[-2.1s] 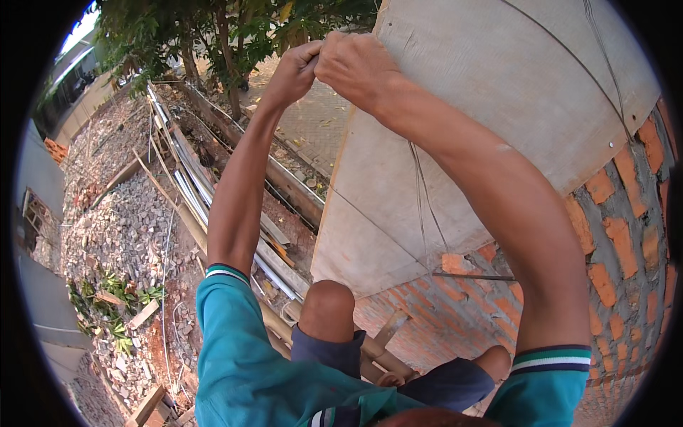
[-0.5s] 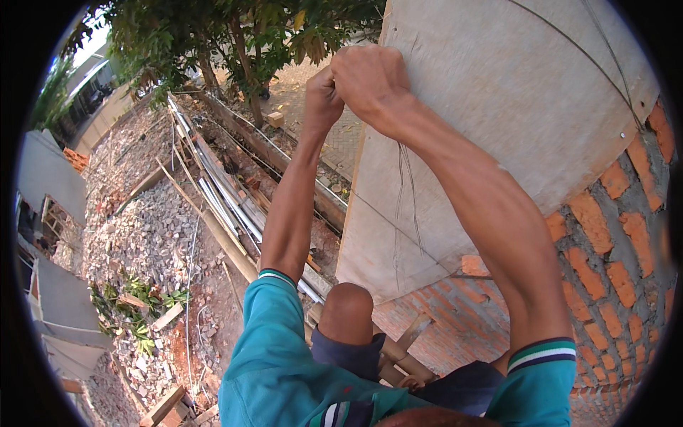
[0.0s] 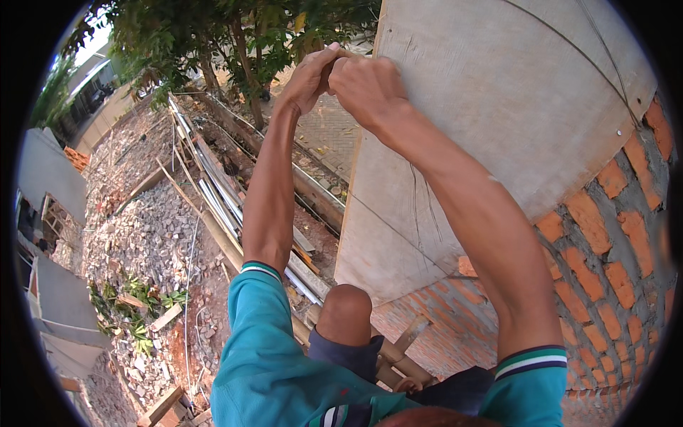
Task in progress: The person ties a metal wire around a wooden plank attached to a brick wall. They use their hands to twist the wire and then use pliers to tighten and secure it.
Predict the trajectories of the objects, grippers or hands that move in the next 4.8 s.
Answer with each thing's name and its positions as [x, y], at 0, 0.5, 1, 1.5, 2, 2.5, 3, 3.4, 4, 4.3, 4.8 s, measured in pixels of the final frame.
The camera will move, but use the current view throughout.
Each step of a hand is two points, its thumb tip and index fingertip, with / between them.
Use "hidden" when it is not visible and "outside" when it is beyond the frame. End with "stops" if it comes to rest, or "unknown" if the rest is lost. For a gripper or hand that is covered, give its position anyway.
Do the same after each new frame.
long grey multi-strand tie wire: [414, 173] [414, 176] [402, 175] [379, 170] [374, 100] [400, 142] [430, 189] [516, 184] [507, 175] [500, 175] [512, 185]
short rusty tie wire: hidden hidden hidden hidden hidden [552, 255] [547, 250] [551, 244] [562, 229] [527, 220] [533, 213]
left hand: [345, 50]/[351, 58] [352, 68]/[355, 69] [348, 65]/[353, 66] [336, 63]/[344, 55] [341, 59]/[353, 63] [351, 85]/[362, 85] [413, 124]/[425, 110] [507, 154]/[515, 158] [524, 182]/[523, 197] [524, 184]/[530, 205] [532, 191]/[534, 205]
right hand: [350, 82]/[353, 78] [349, 82]/[353, 84] [343, 85]/[351, 80] [343, 81]/[350, 77] [379, 115]/[379, 112] [415, 206]/[432, 184] [548, 266]/[552, 261] [573, 257]/[553, 259] [573, 244]/[565, 259] [499, 261]/[519, 238] [550, 239]/[560, 238]

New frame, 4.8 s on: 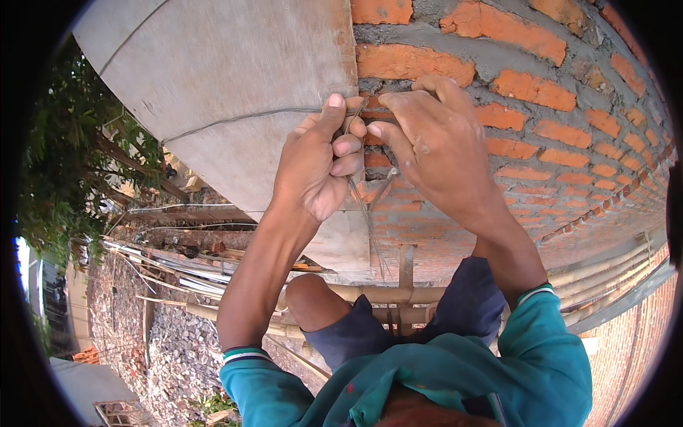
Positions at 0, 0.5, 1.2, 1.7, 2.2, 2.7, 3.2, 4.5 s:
long grey multi-strand tie wire: [312, 110] [319, 112] [299, 129] [319, 113] [317, 108] [327, 117] [298, 119] hidden
short rusty tie wire: [361, 110] [366, 115] [353, 131] [360, 115] [358, 105] [379, 110] [381, 132] [390, 112]
left hand: [334, 96]/[355, 103] [351, 108]/[357, 133] [341, 129]/[343, 128] [343, 124]/[349, 132] [335, 112]/[334, 123] [379, 120]/[401, 134] [352, 145]/[352, 152] [164, 113]/[171, 114]
right hand: [383, 121]/[395, 111] [381, 138]/[392, 118] [372, 147]/[397, 150] [376, 125]/[385, 121] [380, 115]/[385, 107] [381, 134]/[390, 128] [380, 139]/[376, 138] [393, 115]/[386, 143]

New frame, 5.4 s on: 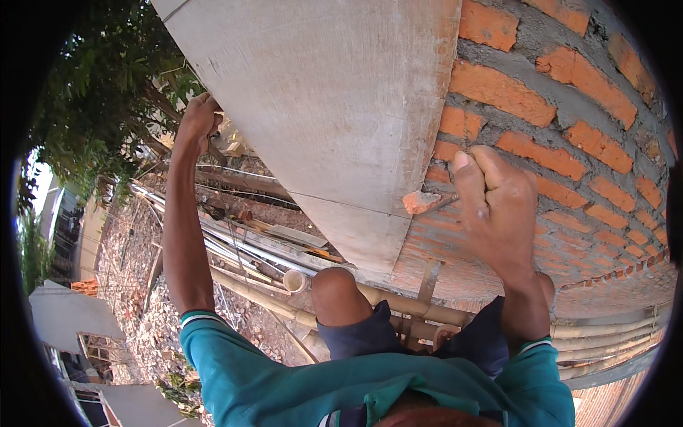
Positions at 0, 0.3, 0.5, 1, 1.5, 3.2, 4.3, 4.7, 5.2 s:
long grey multi-strand tie wire: [217, 114] [219, 129] [220, 140] [226, 169] [234, 203] [348, 111] [356, 115] [356, 129] [352, 117]
short rusty tie wire: [465, 144] [464, 139] [465, 139] [461, 139] [461, 141] [413, 127] [408, 133] [411, 139] [401, 129]
left hand: [217, 94]/[226, 101] [214, 97]/[225, 104] [218, 99]/[228, 100] [227, 104]/[219, 111] [207, 133]/[221, 126] [378, 110]/[396, 135] [385, 113]/[387, 130] [386, 125]/[393, 139] [385, 112]/[394, 132]
right hand: [463, 155]/[479, 190] [465, 155]/[480, 188] [464, 154]/[479, 186] [457, 159]/[473, 185] [452, 159]/[467, 182] [376, 242]/[402, 179] [416, 155]/[440, 149] [419, 157]/[434, 135] [406, 143]/[420, 146]

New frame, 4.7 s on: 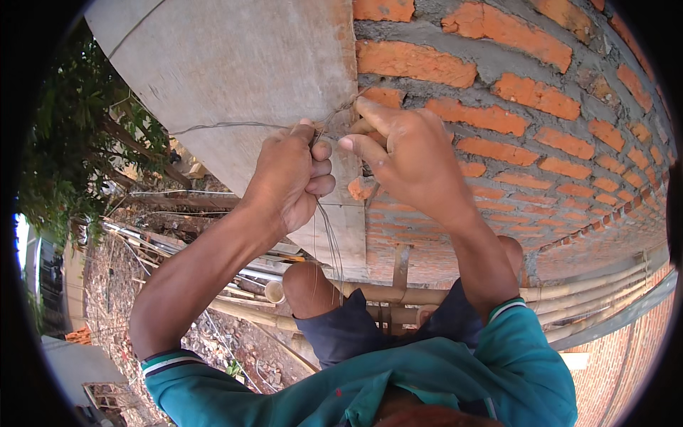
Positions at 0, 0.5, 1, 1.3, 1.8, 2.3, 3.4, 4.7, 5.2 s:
long grey multi-strand tie wire: [283, 127] [277, 117] [226, 113] [225, 113] [224, 113] [304, 105] [274, 157] stops
short rusty tie wire: [336, 126] [324, 119] [335, 106] [334, 105] [335, 103] [340, 104] [367, 124] [422, 104] [415, 127]
left hand: [312, 119]/[320, 130] [307, 106]/[319, 123] [318, 103]/[308, 129] [315, 107]/[304, 128] [313, 111]/[300, 130] [320, 119]/[327, 134] [353, 152]/[363, 130] [397, 109]/[418, 86] [403, 125]/[410, 140]
right hand: [344, 142]/[359, 119] [329, 130]/[347, 132] [344, 116]/[357, 116] [350, 116]/[364, 116] [360, 112]/[369, 109] [359, 98]/[383, 100] [377, 133]/[376, 132] [459, 139]/[443, 116] [442, 168]/[439, 150]

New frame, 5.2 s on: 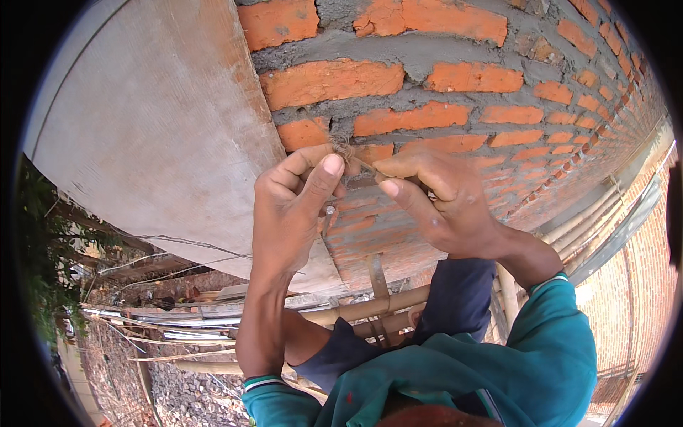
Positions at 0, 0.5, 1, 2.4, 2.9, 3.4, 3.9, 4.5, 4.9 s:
short rusty tie wire: [348, 153] [334, 159] [329, 168] [336, 166] [338, 163] [330, 162] [343, 153] [360, 150] [346, 152]
left hand: [334, 155]/[347, 167] [339, 157]/[344, 158] [325, 166]/[346, 158] [331, 178]/[321, 170] [329, 184]/[317, 182] [331, 180]/[339, 173] [354, 164]/[344, 171] [369, 177]/[351, 160] [363, 165]/[368, 168]
right hand: [389, 188]/[381, 170] [372, 212]/[366, 189] [367, 207]/[357, 174] [386, 189]/[377, 168] [389, 181]/[375, 158] [379, 179]/[372, 170] [399, 159]/[393, 152] [403, 158]/[393, 156] [376, 209]/[375, 183]

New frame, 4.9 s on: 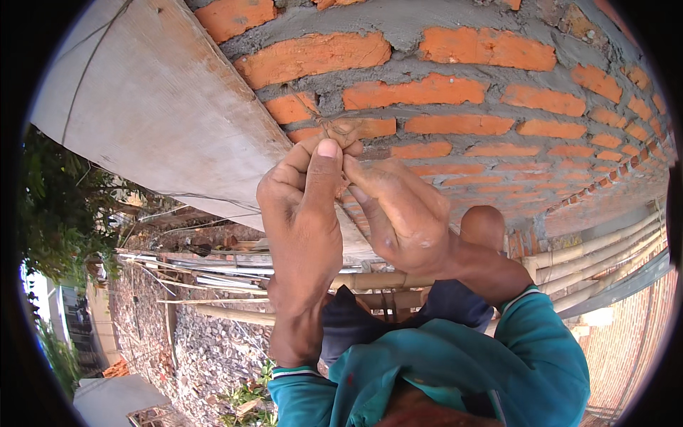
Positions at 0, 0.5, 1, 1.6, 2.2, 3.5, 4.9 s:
short rusty tie wire: [326, 128] [344, 171] [335, 145] [336, 131] [337, 133] [329, 130] [329, 136]
left hand: [336, 143]/[354, 144] [365, 150]/[332, 120] [312, 151]/[307, 138] [329, 138]/[339, 158] [314, 131]/[311, 124] [325, 151]/[335, 152] [342, 150]/[341, 129]
right hand: [361, 188]/[350, 162] [363, 188]/[356, 173] [378, 165]/[370, 158] [390, 150]/[383, 147] [373, 177]/[364, 161] [393, 120]/[381, 123] [338, 156]/[350, 160]

